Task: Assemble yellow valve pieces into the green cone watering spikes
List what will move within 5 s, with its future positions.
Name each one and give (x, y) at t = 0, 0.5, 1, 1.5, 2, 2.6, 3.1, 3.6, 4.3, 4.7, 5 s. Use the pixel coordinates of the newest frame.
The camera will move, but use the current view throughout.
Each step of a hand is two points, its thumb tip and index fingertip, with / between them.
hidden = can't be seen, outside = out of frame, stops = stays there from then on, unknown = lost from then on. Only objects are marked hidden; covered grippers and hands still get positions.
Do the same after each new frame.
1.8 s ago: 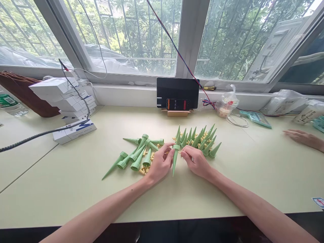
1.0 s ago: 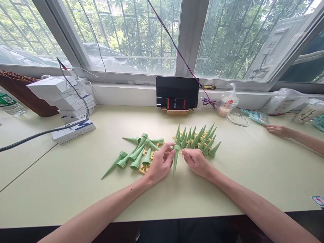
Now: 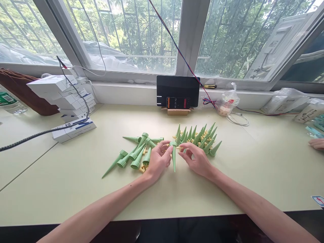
small yellow valve piece: (180, 148) (179, 149) (180, 152) (181, 153) (184, 154) (181, 148) (180, 150) stops
left hand: (174, 146)/(173, 144) (175, 146)/(174, 145) (176, 148)/(175, 145) (179, 152)/(179, 147) (179, 154)/(179, 149) (176, 148)/(173, 146) (176, 148)/(174, 145) stops
right hand: (181, 153)/(179, 148) (181, 154)/(179, 150) (181, 155)/(181, 155) (183, 153)/(188, 161) (184, 150)/(191, 159) (182, 152)/(179, 146) (182, 152)/(179, 148) (182, 153)/(179, 151) (181, 152)/(186, 160) stops

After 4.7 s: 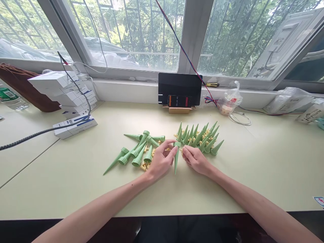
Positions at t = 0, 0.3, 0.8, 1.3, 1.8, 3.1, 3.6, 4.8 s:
right hand: (183, 149)/(187, 159) (184, 150)/(186, 158) (181, 154)/(181, 150) (182, 154)/(182, 153) (185, 151)/(190, 158) (183, 150)/(179, 145) (184, 152)/(180, 151) (184, 149)/(189, 158)

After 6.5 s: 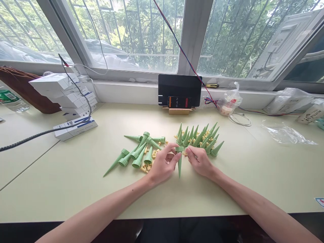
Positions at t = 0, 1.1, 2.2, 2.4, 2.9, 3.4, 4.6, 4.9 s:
left hand: (181, 154)/(180, 150) (177, 147)/(175, 146) (180, 151)/(180, 145) (180, 151)/(181, 145) (180, 151)/(179, 144) (178, 148)/(175, 145) (182, 154)/(180, 148) (182, 157)/(181, 152)
right hand: (187, 149)/(192, 159) (184, 152)/(180, 149) (185, 148)/(188, 158) (185, 147)/(190, 157) (185, 147)/(187, 157) (182, 153)/(181, 152) (187, 149)/(194, 159) (186, 148)/(192, 161)

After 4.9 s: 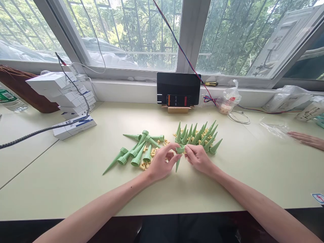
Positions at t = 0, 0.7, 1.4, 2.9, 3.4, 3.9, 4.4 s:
small yellow valve piece: (186, 154) (180, 146) (181, 148) (181, 146) (181, 147) (181, 149) (184, 150)
left hand: (180, 155)/(180, 150) (176, 146)/(173, 143) (178, 147)/(175, 143) (178, 146)/(174, 143) (176, 146)/(174, 143) (178, 147)/(177, 143) (181, 153)/(179, 147)
right hand: (185, 147)/(190, 159) (182, 150)/(179, 147) (183, 150)/(183, 156) (183, 148)/(181, 148) (182, 151)/(180, 149) (183, 150)/(181, 154) (186, 147)/(191, 156)

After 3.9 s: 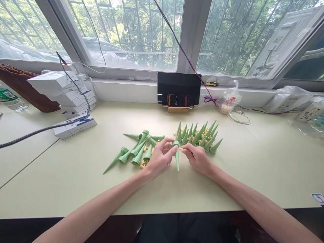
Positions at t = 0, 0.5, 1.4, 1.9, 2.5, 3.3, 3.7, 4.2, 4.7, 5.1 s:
left hand: (179, 146)/(177, 143) (181, 152)/(179, 146) (182, 156)/(183, 151) (179, 146)/(176, 143) (178, 146)/(175, 145) (179, 151)/(178, 145) (179, 152)/(181, 149) (180, 147)/(177, 144) (180, 148)/(178, 146) (180, 150)/(179, 146)
right hand: (183, 150)/(181, 154) (186, 147)/(191, 156) (184, 146)/(187, 156) (183, 147)/(181, 147) (184, 149)/(180, 152) (184, 146)/(185, 156) (184, 145)/(188, 157) (184, 146)/(185, 154) (184, 150)/(183, 156) (184, 149)/(190, 158)

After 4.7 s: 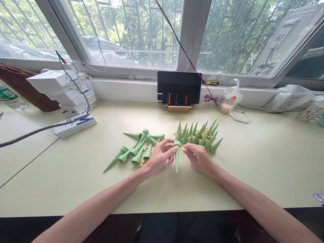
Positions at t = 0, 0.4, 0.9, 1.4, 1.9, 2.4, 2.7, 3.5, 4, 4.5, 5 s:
small yellow valve piece: (183, 148) (183, 149) (186, 153) (187, 154) (182, 147) (182, 145) (182, 146) (184, 152) (185, 153) (182, 146) (183, 148)
left hand: (180, 147)/(178, 145) (180, 149)/(179, 145) (181, 153)/(182, 149) (181, 158)/(186, 154) (179, 147)/(178, 143) (178, 145)/(177, 143) (178, 147)/(177, 143) (181, 151)/(181, 146) (180, 153)/(187, 151) (179, 146)/(177, 142) (179, 145)/(178, 143)
right hand: (184, 149)/(184, 155) (184, 148)/(190, 158) (185, 146)/(189, 159) (184, 147)/(193, 160) (184, 146)/(186, 154) (184, 148)/(182, 149) (184, 149)/(183, 152) (184, 146)/(187, 156) (184, 145)/(188, 157) (184, 145)/(184, 151) (184, 149)/(184, 154)

